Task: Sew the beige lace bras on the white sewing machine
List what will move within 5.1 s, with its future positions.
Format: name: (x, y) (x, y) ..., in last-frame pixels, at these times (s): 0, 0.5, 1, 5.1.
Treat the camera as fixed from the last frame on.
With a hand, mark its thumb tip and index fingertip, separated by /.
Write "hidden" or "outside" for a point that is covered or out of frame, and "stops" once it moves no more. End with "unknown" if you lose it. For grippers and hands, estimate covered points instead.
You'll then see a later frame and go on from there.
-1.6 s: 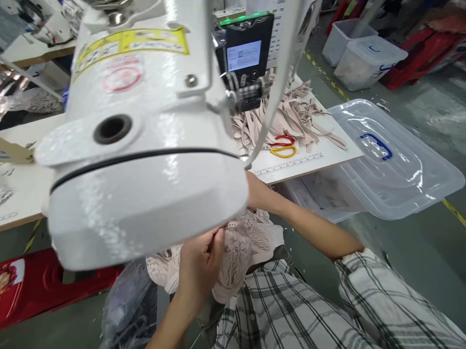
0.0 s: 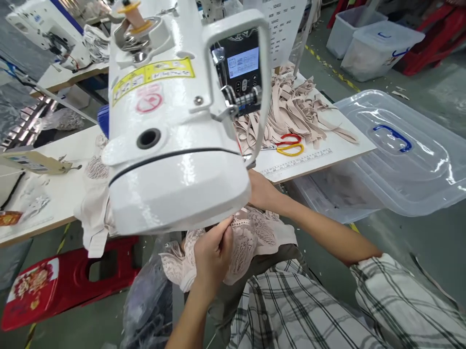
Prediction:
beige lace bra: (251, 238) (251, 242) (253, 237) (284, 237)

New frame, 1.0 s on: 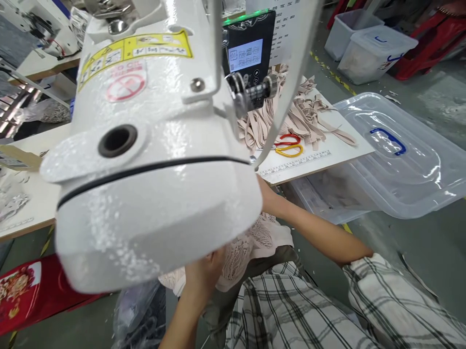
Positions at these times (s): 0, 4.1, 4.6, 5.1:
beige lace bra: (251, 244) (284, 245) (281, 244) (278, 243)
right hand: (227, 190)/(225, 190) (248, 258)/(239, 252) unknown

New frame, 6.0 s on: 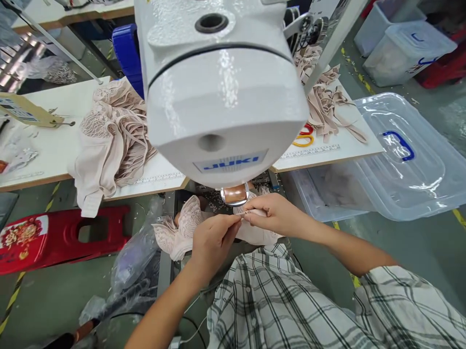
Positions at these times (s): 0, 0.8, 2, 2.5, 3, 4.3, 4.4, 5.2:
beige lace bra: (258, 229) (257, 226) (254, 214) (263, 209) (264, 207) (226, 242) (231, 241) (244, 231)
beige bra strap: (253, 212) (251, 206) hidden hidden hidden (194, 219) (204, 208) (221, 215)
left hand: (238, 222)/(242, 220) (235, 210)/(235, 210) (226, 205)/(234, 194) (226, 201)/(232, 191) (225, 202)/(234, 192) (189, 227)/(192, 243) (194, 222)/(193, 232) (218, 219)/(224, 221)
right hand: (244, 216)/(246, 223) (241, 205)/(242, 211) (247, 196)/(239, 182) (240, 181)/(230, 172) (243, 181)/(229, 171) (198, 227)/(196, 218) (203, 209)/(208, 210) (223, 217)/(220, 212)

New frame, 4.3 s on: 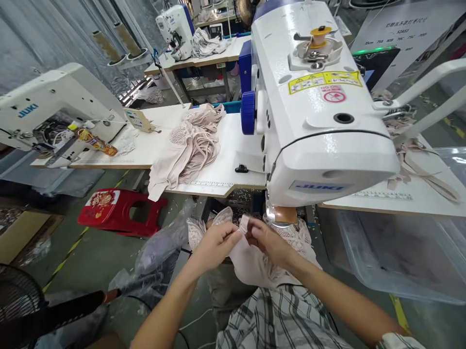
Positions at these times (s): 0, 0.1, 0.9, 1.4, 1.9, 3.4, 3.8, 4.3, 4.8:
beige lace bra: (271, 257) (273, 259) (284, 255) (300, 252) (286, 253) (275, 249) (281, 252) (293, 250) (311, 249)
red and yellow scissors: (370, 176) (370, 176) (370, 176) (369, 170) (336, 250) (285, 255) (335, 216) (366, 182) (366, 182)
beige bra strap: (244, 226) (252, 219) (263, 231) (270, 233) (266, 237) (258, 228) (245, 216) (273, 230) hidden
left hand: (241, 231)/(238, 246) (241, 229)/(237, 237) (262, 233)/(264, 238) (274, 237)/(269, 249) (268, 229)/(269, 241) (259, 227)/(257, 240) (253, 230)/(256, 226) (281, 246)/(278, 253) (287, 226)/(285, 226)
right hand: (250, 233)/(243, 226) (252, 220)/(252, 223) (265, 234)/(261, 228) (357, 183)/(345, 171) (337, 254)/(330, 238) (286, 261)/(278, 248) (330, 214)/(333, 209) (293, 275)/(282, 251) (301, 210)/(303, 214)

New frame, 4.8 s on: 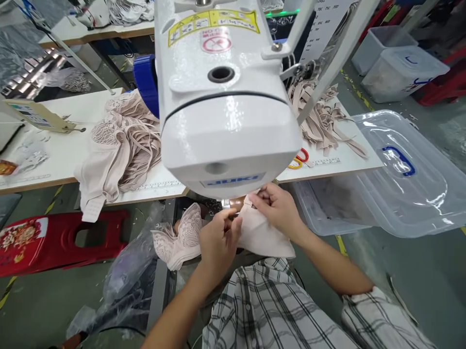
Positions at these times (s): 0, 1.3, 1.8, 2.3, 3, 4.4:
beige lace bra: (262, 233) (256, 214) (256, 210) (256, 209) (259, 207) (257, 235)
left hand: (238, 217)/(239, 215) (235, 207)/(234, 199) (231, 211)/(231, 203) (235, 211)/(236, 206) (239, 215)/(242, 210) (244, 249)/(247, 244)

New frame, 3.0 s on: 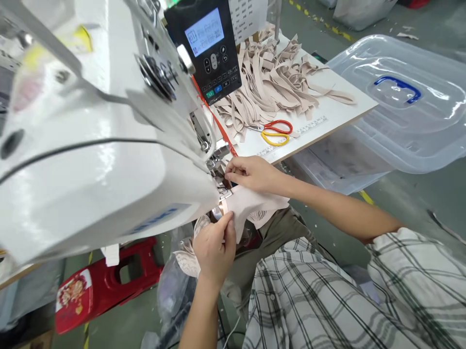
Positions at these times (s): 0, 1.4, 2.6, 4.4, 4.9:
beige lace bra: (248, 206) (253, 235) (251, 238) (262, 233) (283, 235)
beige bra strap: hidden (271, 255) (277, 264) (199, 226) hidden
left hand: (229, 221)/(232, 214) (242, 254)/(246, 247) (243, 277)/(248, 282) (256, 229)/(249, 213) (276, 238)/(265, 247)
right hand: (227, 177)/(229, 179) (261, 265)/(262, 272) (265, 279)/(264, 284) (254, 181)/(245, 170) (246, 120)/(247, 111)

